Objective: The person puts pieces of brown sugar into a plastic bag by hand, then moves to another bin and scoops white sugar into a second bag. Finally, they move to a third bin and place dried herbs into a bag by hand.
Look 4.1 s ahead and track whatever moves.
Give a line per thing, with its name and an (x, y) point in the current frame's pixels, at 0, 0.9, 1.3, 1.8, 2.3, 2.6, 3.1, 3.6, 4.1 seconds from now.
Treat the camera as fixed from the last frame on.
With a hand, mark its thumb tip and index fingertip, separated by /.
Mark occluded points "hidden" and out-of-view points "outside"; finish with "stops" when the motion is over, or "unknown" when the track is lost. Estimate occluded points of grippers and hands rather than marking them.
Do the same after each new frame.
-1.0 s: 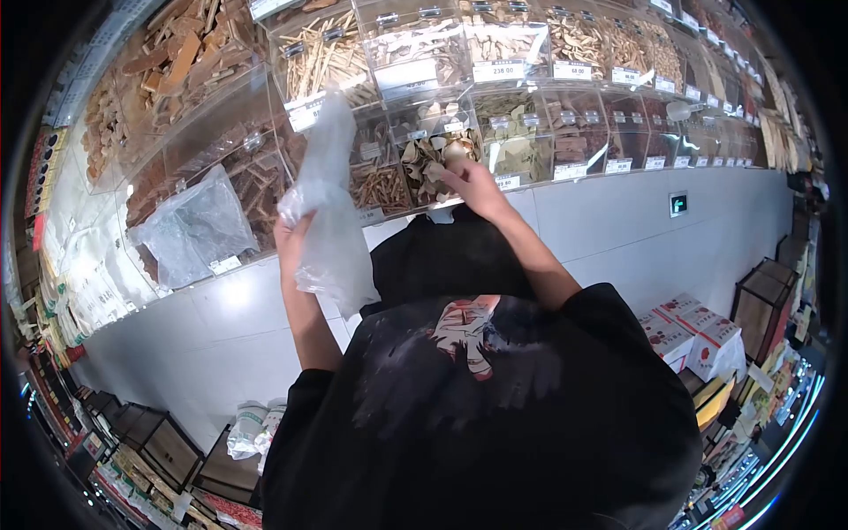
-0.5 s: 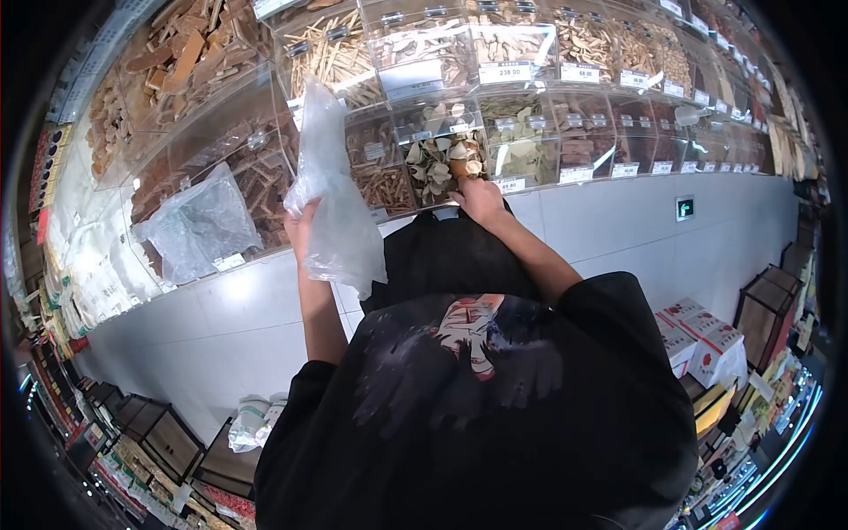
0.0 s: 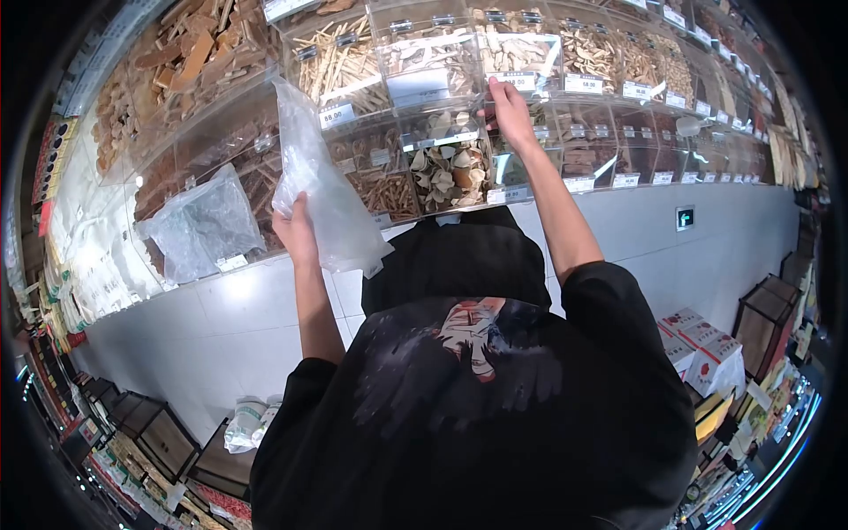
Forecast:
clear plastic bag: (322, 192) (345, 209) (429, 193) (443, 174) (434, 185) (442, 179) (453, 186) (443, 196) (435, 203)
clear acrylic bin lid with price label: (433, 110) (433, 114) (437, 118) (452, 125) (448, 132) (443, 127) (448, 182) stops
left hand: (299, 194)/(296, 186) (328, 233)/(331, 216) (408, 197)/(425, 188) (419, 192)/(394, 196) (493, 190)/(489, 172) (496, 192)/(489, 165) (422, 205)/(405, 179) (452, 230)/(436, 194) (391, 290)/(381, 279)
right hand: (494, 82)/(486, 91) (555, 130)/(508, 121) (528, 85)/(491, 84) (537, 116)/(504, 110) (522, 119)/(500, 111) (514, 113)/(500, 114) (511, 203)/(502, 201) (482, 222)/(469, 190) (401, 299)/(409, 284)

